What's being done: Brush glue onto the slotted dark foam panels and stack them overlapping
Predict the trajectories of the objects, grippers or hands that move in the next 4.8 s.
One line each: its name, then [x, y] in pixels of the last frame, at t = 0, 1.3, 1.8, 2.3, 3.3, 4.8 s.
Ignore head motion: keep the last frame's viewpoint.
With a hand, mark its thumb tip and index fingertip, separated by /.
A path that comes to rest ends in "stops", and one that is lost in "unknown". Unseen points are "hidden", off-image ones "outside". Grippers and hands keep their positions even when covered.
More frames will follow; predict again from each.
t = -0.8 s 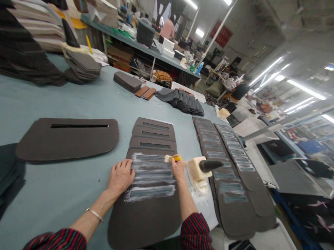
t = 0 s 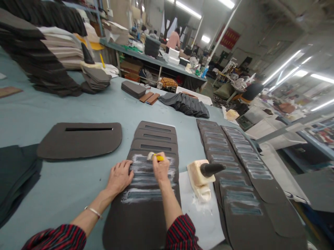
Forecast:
yellow-handled glue brush: [157, 158] [217, 204] [212, 208] [193, 181] [165, 144] [172, 145]
right hand: [157, 156]/[155, 158] [220, 203]/[218, 204] [212, 209]/[210, 207] unknown

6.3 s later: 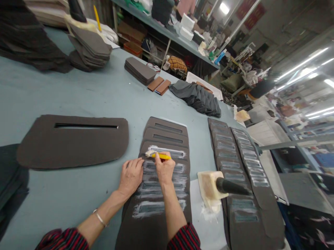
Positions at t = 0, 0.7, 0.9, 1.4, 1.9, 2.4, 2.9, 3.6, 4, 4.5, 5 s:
yellow-handled glue brush: [158, 156] [160, 158] [187, 163] [188, 161] [156, 159] [169, 161] [194, 162] [172, 142] [162, 141] [191, 149] [170, 141]
left hand: [142, 168]/[146, 161] [143, 169]/[146, 162] [144, 169]/[146, 162] [143, 168]/[146, 162] [142, 169]/[146, 161] [143, 169]/[146, 162] [144, 168]/[146, 162] [149, 153]/[152, 147] stops
right hand: [157, 154]/[158, 155] [165, 156]/[165, 159] [186, 159]/[185, 162] [189, 160]/[188, 161] [161, 160]/[158, 158] [173, 161]/[171, 160] [193, 162]/[192, 162] [174, 141]/[173, 142] [166, 139]/[165, 141] [191, 146]/[191, 148] [173, 141]/[172, 142]

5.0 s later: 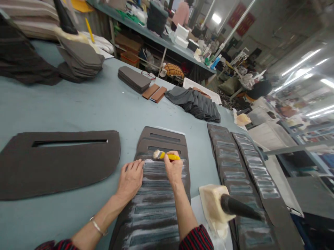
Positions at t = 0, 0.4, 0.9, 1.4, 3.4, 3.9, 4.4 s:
yellow-handled glue brush: [166, 156] [148, 153] [186, 158] [185, 154] outside outside outside
left hand: [142, 170]/[146, 162] [141, 170]/[145, 162] [143, 171]/[146, 162] [144, 162]/[146, 159] unknown
right hand: [169, 155]/[168, 156] [153, 151]/[152, 152] [185, 156]/[184, 157] [187, 153]/[186, 155] outside outside outside

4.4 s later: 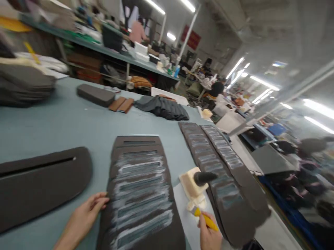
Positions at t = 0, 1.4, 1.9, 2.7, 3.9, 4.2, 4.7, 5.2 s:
yellow-handled glue brush: [202, 216] [126, 148] [158, 147] [127, 137] [155, 138] [133, 136] [127, 129] [129, 131]
right hand: [200, 213]/[200, 213] [126, 147]/[125, 148] [158, 146]/[158, 147] [129, 136]/[129, 137] [157, 136]/[157, 138] [136, 136]/[136, 137] [126, 127]/[128, 128] [132, 128]/[132, 130]

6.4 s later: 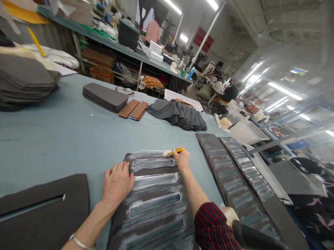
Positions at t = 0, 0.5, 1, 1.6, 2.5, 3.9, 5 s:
yellow-handled glue brush: [174, 152] [178, 152] [146, 148] [167, 159] [146, 169] [177, 165] [176, 170]
left hand: [132, 172]/[130, 163] [131, 172]/[130, 163] [130, 173]/[129, 163] [120, 173]/[124, 164] [123, 190]/[127, 182] stops
right hand: [172, 148]/[172, 151] [180, 149]/[179, 150] [141, 147]/[140, 148] [169, 156]/[169, 158] [149, 163]/[151, 166] [177, 162]/[176, 164] [178, 169]/[176, 169]

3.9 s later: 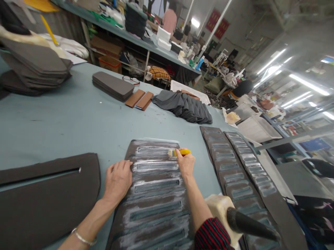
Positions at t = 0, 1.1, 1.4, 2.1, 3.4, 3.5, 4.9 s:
yellow-handled glue brush: [179, 153] [178, 157] [154, 158] [189, 166] [186, 177] [194, 175] [193, 168]
left hand: [130, 170]/[134, 163] [130, 170]/[134, 164] [130, 170]/[134, 164] [131, 178]/[132, 172] [121, 197]/[130, 185] [121, 198]/[130, 186] [127, 187]/[132, 181]
right hand: [179, 150]/[179, 152] [180, 156]/[177, 156] [158, 158]/[157, 157] [186, 165]/[185, 165] [185, 176]/[184, 175] [192, 175]/[191, 175] [194, 167]/[193, 166]

